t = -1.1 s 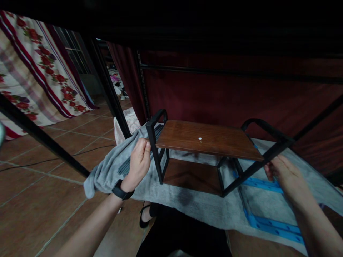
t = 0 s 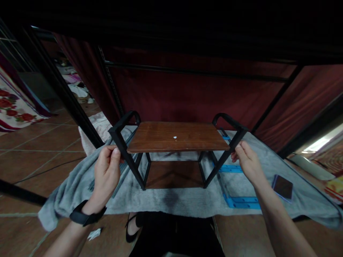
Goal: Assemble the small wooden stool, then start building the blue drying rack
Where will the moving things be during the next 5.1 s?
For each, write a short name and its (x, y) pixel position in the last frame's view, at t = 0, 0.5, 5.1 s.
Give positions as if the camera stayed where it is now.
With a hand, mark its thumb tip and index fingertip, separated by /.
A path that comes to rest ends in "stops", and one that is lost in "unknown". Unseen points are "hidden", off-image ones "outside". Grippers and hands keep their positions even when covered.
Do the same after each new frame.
left hand: (119, 151)/(122, 152) (120, 151)/(122, 152) (139, 121)/(138, 128)
right hand: (236, 145)/(234, 152) (236, 146)/(234, 152) (216, 122)/(218, 126)

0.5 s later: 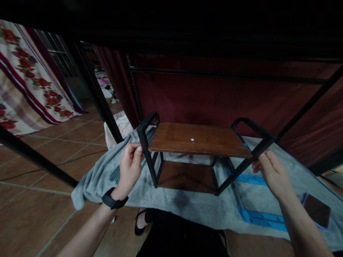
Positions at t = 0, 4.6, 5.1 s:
left hand: (142, 148)/(143, 149) (158, 121)/(156, 128) (157, 120)/(155, 127)
right hand: (259, 154)/(256, 160) (234, 126)/(237, 131) unknown

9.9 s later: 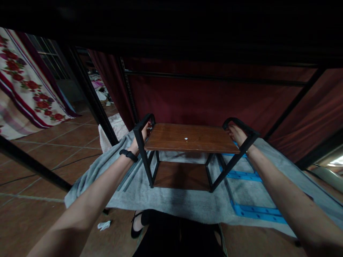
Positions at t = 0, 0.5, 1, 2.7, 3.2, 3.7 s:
left hand: (148, 121)/(150, 125) (149, 133)/(147, 133) (148, 135)/(146, 135) unknown
right hand: (227, 124)/(226, 130) (229, 125)/(227, 130) (226, 127)/(226, 131) (223, 126)/(226, 132) (230, 123)/(230, 128) (236, 122)/(231, 125)

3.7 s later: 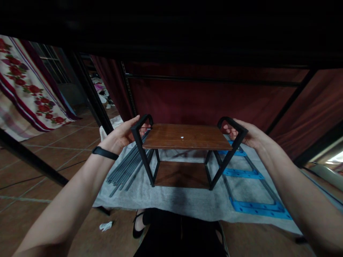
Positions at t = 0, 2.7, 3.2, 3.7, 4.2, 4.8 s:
small wooden stool with black metal frame: (182, 148) outside (314, 256) (310, 253) (308, 253) outside
left hand: (141, 118)/(148, 123) outside (287, 245)/(283, 250) (289, 248)/(288, 253) (285, 244)/(283, 249) (284, 247)/(284, 248)
right hand: (232, 121)/(227, 123) outside outside outside outside outside

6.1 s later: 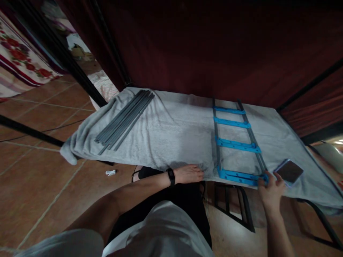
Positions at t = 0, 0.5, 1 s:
left hand: (199, 179)/(198, 185) (183, 166)/(187, 170) (200, 159)/(203, 159)
right hand: (261, 179)/(265, 172) (261, 171)/(269, 167) (265, 170)/(266, 167)

